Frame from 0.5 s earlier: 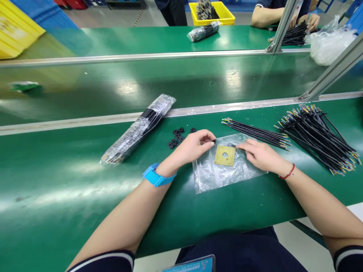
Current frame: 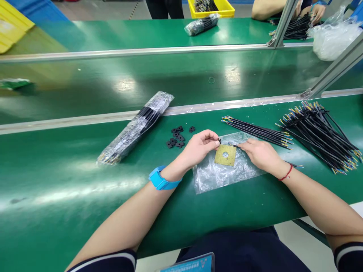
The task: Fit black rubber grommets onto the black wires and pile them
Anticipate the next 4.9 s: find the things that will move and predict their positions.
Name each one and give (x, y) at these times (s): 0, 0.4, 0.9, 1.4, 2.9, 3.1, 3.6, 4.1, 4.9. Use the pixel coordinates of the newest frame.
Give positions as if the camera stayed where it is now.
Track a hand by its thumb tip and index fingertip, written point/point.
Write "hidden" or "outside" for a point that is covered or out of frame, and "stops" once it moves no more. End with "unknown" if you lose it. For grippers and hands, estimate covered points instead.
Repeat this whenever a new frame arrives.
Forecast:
black wire with colored ends: (265, 156) (259, 151) (257, 151) (258, 153) (256, 160) (256, 157) (278, 137) (335, 131) hidden
black rubber grommet: (220, 141) (223, 143) (221, 142) (223, 144) (236, 156) (237, 151) (258, 130) (324, 112) hidden
left hand: (221, 144)/(217, 141) (224, 143)/(221, 142) (222, 141)/(221, 141) (224, 142)/(222, 142) (234, 159)/(236, 157) (235, 158)/(233, 151) (220, 143)/(222, 132) (186, 129)/(187, 130) (195, 131)/(195, 131)
right hand: (245, 148)/(237, 146) (246, 147)/(237, 145) (245, 150)/(237, 146) (247, 153)/(236, 150) (239, 157)/(240, 163) (241, 155)/(240, 156) (270, 133)/(266, 133) (311, 111)/(309, 106) (257, 134)/(251, 131)

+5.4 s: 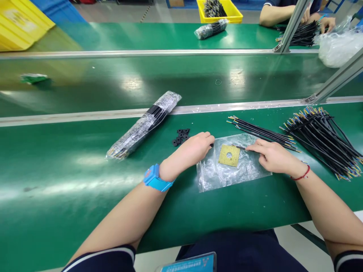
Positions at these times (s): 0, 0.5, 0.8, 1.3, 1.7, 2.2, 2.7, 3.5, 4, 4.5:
black wire with colored ends: (269, 154) (269, 154) (269, 157) (263, 154) (261, 156) (264, 159) (257, 155) (265, 156) (261, 161) (352, 144)
black rubber grommet: (212, 144) (217, 141) (227, 142) (230, 139) (232, 139) (237, 140) (238, 145) (246, 152) (244, 157) (330, 114)
left hand: (210, 145)/(212, 147) (214, 144)/(218, 145) (225, 145)/(224, 144) (228, 142)/(226, 139) (231, 143)/(227, 141) (232, 145)/(227, 143) (236, 153)/(231, 151) (241, 157)/(240, 152) (238, 157)/(243, 156) (217, 131)/(217, 127)
right hand: (262, 155)/(245, 150) (255, 151)/(243, 147) (251, 151)/(244, 148) (250, 151)/(242, 146) (249, 156)/(241, 153) (252, 156)/(243, 157) (247, 153)/(242, 152) (248, 155)/(245, 154) (244, 157)/(247, 167) (327, 117)/(323, 117)

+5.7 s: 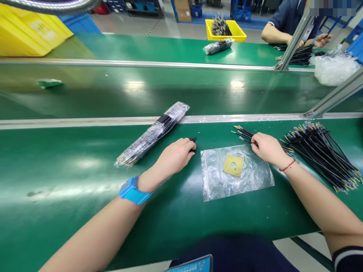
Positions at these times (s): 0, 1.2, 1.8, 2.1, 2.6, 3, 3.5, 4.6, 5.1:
black wire with colored ends: (264, 145) (271, 166) (271, 170) (270, 171) (265, 173) (268, 172) (275, 169) hidden hidden
black rubber grommet: (193, 149) (239, 154) (241, 159) (243, 160) (248, 167) (249, 166) (255, 159) hidden hidden
black wire with colored ends: hidden hidden hidden hidden hidden hidden hidden (262, 144) (268, 164)
black rubber grommet: hidden hidden hidden hidden hidden hidden hidden (196, 147) (227, 142)
left hand: (194, 152)/(195, 153) (241, 155)/(241, 151) (243, 159)/(242, 155) (244, 161)/(241, 159) (247, 171)/(249, 167) (248, 170)/(247, 169) (243, 165)/(247, 153) (200, 149)/(196, 148) (229, 144)/(228, 142)
right hand: (255, 143)/(254, 145) (258, 160)/(251, 158) (253, 167)/(246, 165) (253, 166)/(250, 166) (250, 169)/(251, 177) (252, 170)/(251, 172) (262, 159)/(261, 161) (259, 143)/(254, 142) (257, 163)/(248, 159)

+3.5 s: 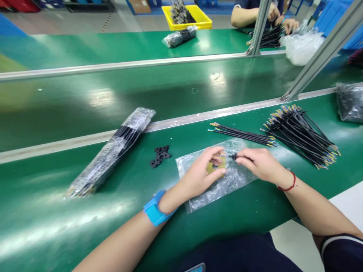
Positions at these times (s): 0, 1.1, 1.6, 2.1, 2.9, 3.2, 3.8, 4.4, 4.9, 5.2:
black wire with colored ends: hidden (242, 138) (250, 158) (257, 161) (251, 164) (249, 165) (252, 170) (244, 164) (314, 129) (309, 132)
black rubber grommet: hidden (164, 158) (199, 145) (206, 146) (214, 155) (217, 155) (225, 167) (226, 164) (297, 111) (296, 114)
left hand: (221, 167)/(223, 153) (169, 159)/(165, 159) (200, 148)/(200, 144) (207, 147)/(211, 141) (218, 159)/(218, 153) (219, 158)/(220, 150) (223, 170)/(228, 169) (227, 169)/(226, 166) (170, 148)/(168, 139) (162, 154)/(162, 150)
right hand: (241, 155)/(241, 157) (238, 138)/(234, 137) (238, 160)/(230, 157) (237, 161)/(231, 161) (233, 162)/(226, 160) (232, 163)/(226, 158) (231, 170)/(232, 177) (230, 169)/(227, 168) (295, 112)/(293, 114) (288, 115)/(285, 110)

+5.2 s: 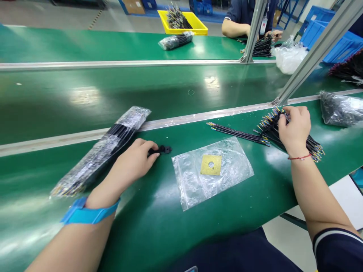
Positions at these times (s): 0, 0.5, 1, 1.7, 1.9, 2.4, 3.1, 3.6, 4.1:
black wire with colored ends: hidden (241, 133) (254, 161) (247, 161) (246, 161) (249, 161) (249, 165) (244, 171) (246, 170)
black rubber grommet: hidden (152, 155) (171, 151) (211, 152) (213, 153) (215, 156) (218, 159) (222, 164) (227, 169)
left hand: (159, 153)/(158, 149) (159, 158)/(156, 154) (180, 153)/(177, 151) (212, 155)/(216, 151) (213, 156)/(217, 150) (215, 159)/(218, 155) (219, 163)/(220, 157) (220, 167)/(221, 168) (227, 175)/(222, 178)
right hand: (278, 117)/(276, 112) (225, 130)/(224, 130) (233, 159)/(225, 158) (233, 159)/(224, 156) (233, 161)/(224, 158) (232, 157)/(227, 155) (230, 163)/(223, 160) (229, 170)/(231, 178) (230, 167)/(231, 175)

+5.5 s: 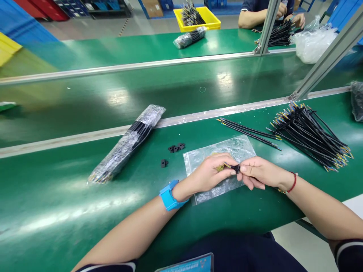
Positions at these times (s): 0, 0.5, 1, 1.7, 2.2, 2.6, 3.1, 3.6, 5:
black wire with colored ends: (256, 172) (255, 167) (327, 134) hidden hidden hidden hidden hidden hidden
black rubber grommet: (237, 168) (234, 162) (310, 116) hidden hidden hidden hidden hidden hidden
black wire with colored ends: hidden hidden hidden (251, 132) (256, 161) (264, 163) (257, 161) (257, 162) (251, 165)
black rubber grommet: (164, 162) (164, 162) (163, 163) (161, 163) (187, 160) (212, 145) (220, 150) (223, 152) (230, 158)
left hand: (235, 170)/(238, 169) (231, 161)/(233, 161) (183, 144)/(183, 141) (163, 161)/(164, 159) (193, 158)/(192, 156) (216, 145)/(215, 139) (222, 152)/(222, 147) (223, 154)/(223, 150) (229, 162)/(227, 159)
right hand: (238, 169)/(239, 181) (240, 165)/(236, 168) (312, 113)/(306, 115) (236, 127)/(235, 130) (240, 157)/(234, 158) (238, 159)/(234, 161) (239, 157)/(232, 155) (240, 155)/(235, 156) (234, 162)/(234, 163)

